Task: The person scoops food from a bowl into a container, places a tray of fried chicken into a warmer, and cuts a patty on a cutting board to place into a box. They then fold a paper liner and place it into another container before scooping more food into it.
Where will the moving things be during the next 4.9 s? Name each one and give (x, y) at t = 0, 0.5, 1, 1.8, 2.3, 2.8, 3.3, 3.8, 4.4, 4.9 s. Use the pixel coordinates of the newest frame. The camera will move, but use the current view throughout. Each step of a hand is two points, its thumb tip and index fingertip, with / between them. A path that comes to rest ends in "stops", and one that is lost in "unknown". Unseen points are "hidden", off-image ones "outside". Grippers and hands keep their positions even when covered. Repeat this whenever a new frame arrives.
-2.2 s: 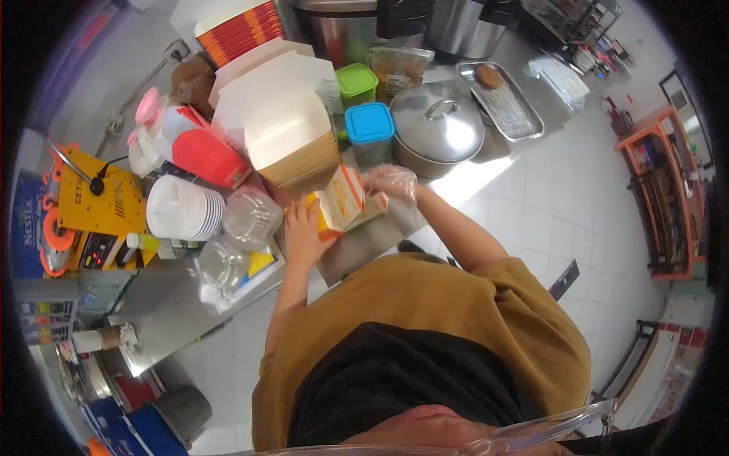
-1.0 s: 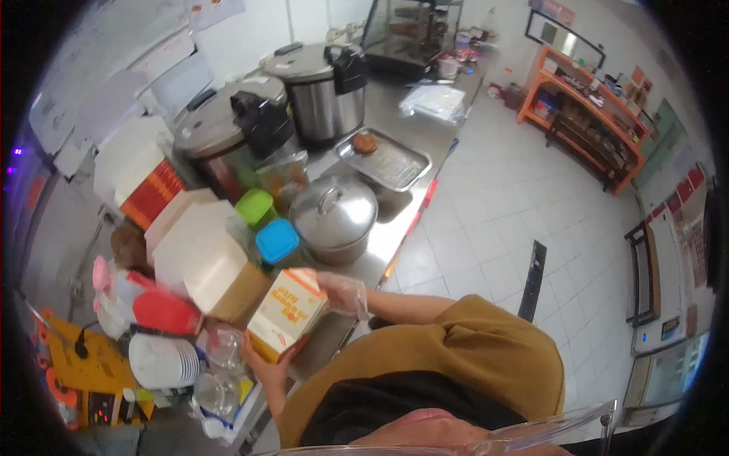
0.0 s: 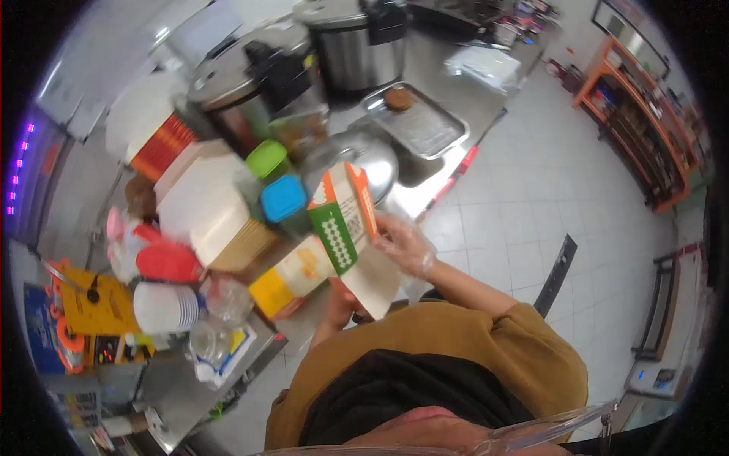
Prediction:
green and orange takeout box: (354, 243) (549, 177) (541, 109) (459, 75) (452, 74) stops
green and orange takeout box: (353, 246) (547, 180) (539, 112) (452, 104) stops
brown patty: (398, 99) (398, 99) (398, 99) (398, 99) (401, 108) (403, 114) (414, 65) (489, 48) (491, 63) (491, 63)
left hand: (343, 283)/(359, 261) (537, 174)/(537, 190) (519, 101)/(526, 113) (456, 107)/(460, 106) (474, 124)/(474, 129) (465, 130)/(463, 133) (474, 125)/(473, 131) (490, 82)/(490, 85) (507, 61)/(504, 62) (500, 50)/(497, 51)
right hand: (372, 242)/(368, 218) (566, 183)/(573, 169) (553, 102)/(555, 95) (459, 63)/(457, 60) (419, 92)/(393, 103) (424, 100)/(401, 107) (426, 45)/(410, 53) (495, 47)/(485, 45) (494, 43)/(489, 42) (507, 50)/(502, 48)

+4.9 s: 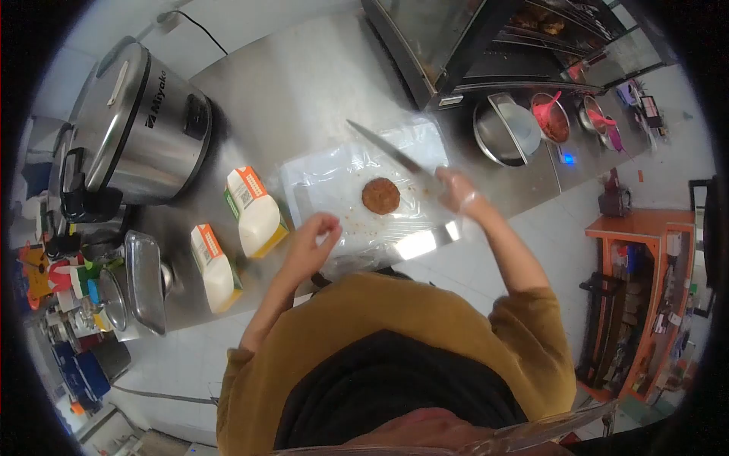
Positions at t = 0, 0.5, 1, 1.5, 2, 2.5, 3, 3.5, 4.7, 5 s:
green and orange takeout box: (255, 212) (255, 212) (255, 212) (255, 212) (255, 212) (255, 212) (255, 211) (272, 201) (307, 188) (323, 185)
brown patty: (380, 196) (380, 196) (380, 196) (380, 196) (380, 196) (380, 196) (370, 200) (367, 195) (324, 209) (338, 210)
white-handled knife: (401, 157) (398, 203) (393, 208) (405, 201) (397, 209) (398, 197) (425, 179) stops
left hand: (338, 232)/(335, 225) (397, 151)/(396, 144) (387, 151)/(385, 140) (400, 149)/(398, 137) (386, 147)/(383, 134) (364, 141)/(358, 130) (246, 230)/(236, 228) (265, 242)/(260, 234) (290, 219)/(300, 212) (299, 214)/(308, 207)
right hand: (441, 189)/(436, 176) (423, 230)/(429, 229) (419, 229)/(422, 229) (436, 226)/(439, 223) (421, 229)/(428, 230) (413, 215)/(423, 219) (368, 215)/(370, 177) (365, 206)/(369, 192) (373, 206)/(376, 195) (348, 199)/(362, 180)

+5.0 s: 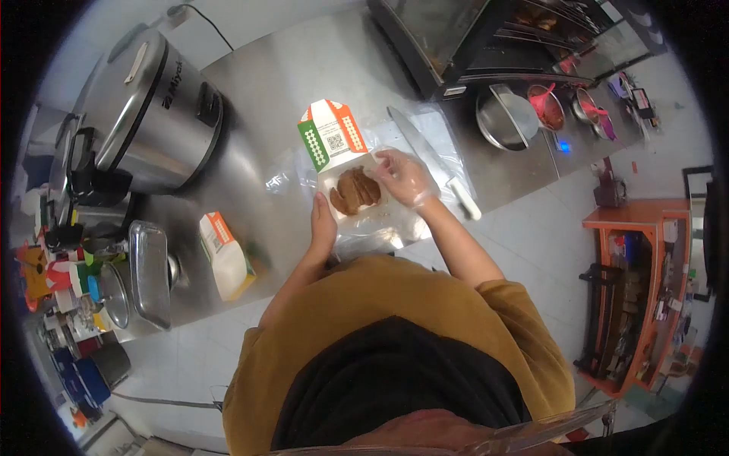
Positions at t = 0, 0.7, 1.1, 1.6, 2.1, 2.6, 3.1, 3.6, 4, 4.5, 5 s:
green and orange takeout box: (342, 164) (552, 199) (550, 154) (559, 188) hidden hidden hidden hidden hidden hidden hidden
brown patty: (354, 190) (539, 221) (536, 153) (541, 181) hidden hidden hidden hidden hidden hidden hidden
left hand: (317, 194)/(323, 190) (422, 219)/(427, 215) (390, 220)/(390, 213) (288, 293)/(285, 284) (230, 389)/(223, 379) (148, 392)/(144, 400) (97, 351)/(92, 352) (95, 339)/(90, 338) (87, 329)/(86, 327) (84, 324)/(84, 322) (85, 316)/(86, 316)
right hand: (371, 174)/(382, 158) (557, 230)/(558, 221) (545, 169)/(540, 168) (438, 141)/(439, 129) (168, 376)/(149, 345) (148, 402)/(136, 390) (96, 361)/(92, 363) (89, 339)/(86, 338) (80, 340)/(78, 339) (83, 322)/(83, 320) (81, 323)/(82, 321)

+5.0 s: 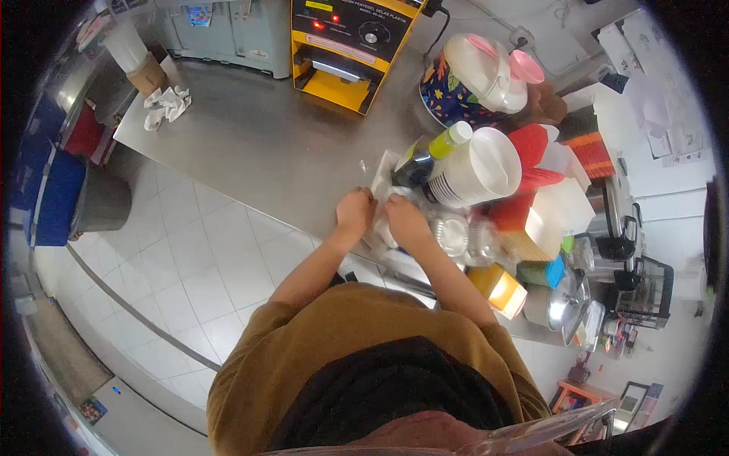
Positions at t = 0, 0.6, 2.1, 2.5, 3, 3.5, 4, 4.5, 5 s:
dark bottle with yellow-green neck: (428, 157) (428, 157) (432, 138) (429, 92) (429, 92) (429, 92) (429, 92) hidden hidden
white paper liner: (382, 182) (382, 181) (385, 182) (391, 181) (378, 196) (324, 176) (443, 274) (544, 340) (570, 352)
left hand: (375, 203)/(369, 201) (374, 205)/(372, 203) (380, 190)/(374, 192) (381, 189)/(374, 191) (361, 175)/(357, 174) (305, 213)/(298, 209) (414, 350)/(403, 308) (560, 356)/(564, 344) (586, 353)/(589, 353)
right hand: (391, 214)/(391, 214) (387, 216)/(381, 212) (410, 151)/(415, 139) (391, 116)/(390, 108) (396, 207)/(389, 192) (372, 202)/(381, 165) (526, 285)/(532, 267) (558, 368)/(550, 342) (570, 375)/(568, 363)

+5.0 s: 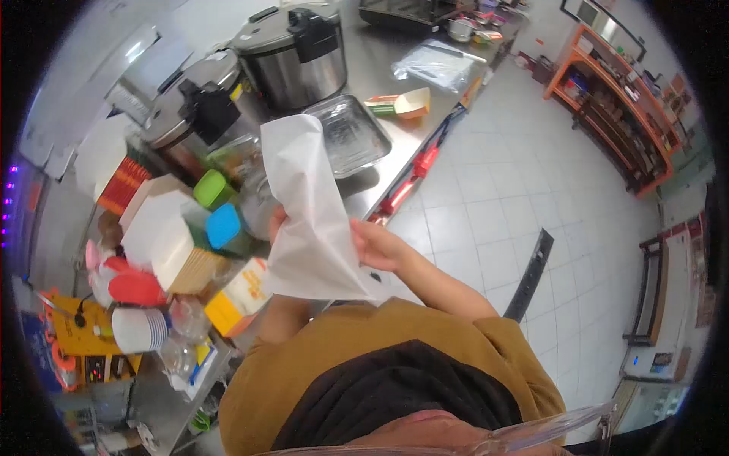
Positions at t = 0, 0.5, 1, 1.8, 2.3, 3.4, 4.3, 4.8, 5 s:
white paper liner: (310, 217) (397, 111) (424, 93) (502, 46) (485, 30) (471, 11) (418, 85) (416, 91) (417, 95)
left hand: (279, 211)/(300, 186) (349, 112)/(347, 102) (372, 83)/(376, 80) (459, 41)/(459, 40) (446, 17)/(442, 13) outside (404, 109)/(394, 109) (407, 97)/(402, 95) (420, 99)/(415, 97)
right hand: (352, 220)/(334, 218) (452, 111)/(454, 96) (476, 89)/(475, 82) (522, 39)/(524, 31) (506, 27)/(500, 17) outside (419, 61)/(406, 56) (411, 81)/(399, 78) (413, 79)/(400, 73)

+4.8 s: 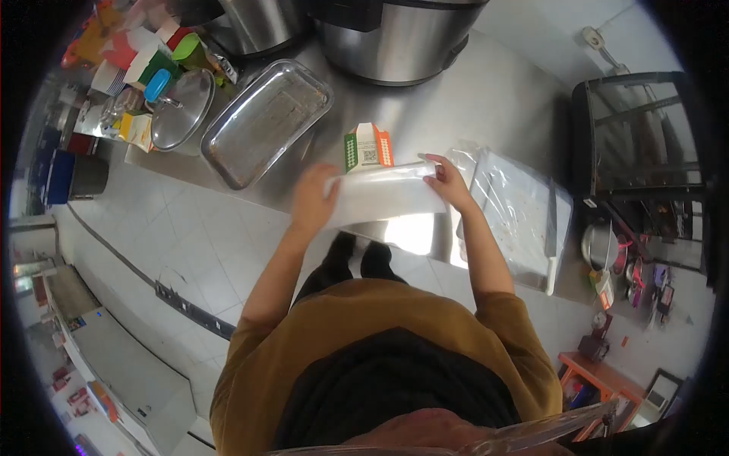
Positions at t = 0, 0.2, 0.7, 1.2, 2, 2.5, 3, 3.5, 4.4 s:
green and orange takeout box: (369, 161) (369, 161) (369, 161) (372, 175) (451, 184) (554, 329) (594, 324) (623, 302) (624, 278)
white paper liner: (385, 194) (388, 196) (374, 207) (377, 202) (440, 219) (538, 346) (584, 336) (616, 316) (624, 291)
left hand: (338, 183)/(336, 173) (370, 204)/(373, 196) (363, 218)/(363, 205) (368, 218)/(368, 198) (432, 197)/(435, 183) (547, 328)/(545, 322) (598, 325)/(595, 315) (626, 305)/(623, 294) (627, 305)/(635, 289)
right hand: (426, 180)/(427, 158) (434, 182)/(436, 157) (379, 212)/(376, 199) (373, 223)/(372, 200) (455, 247)/(481, 219) (546, 361)/(553, 352) (586, 343)/(590, 338) (618, 321)/(619, 315) (619, 289)/(622, 282)

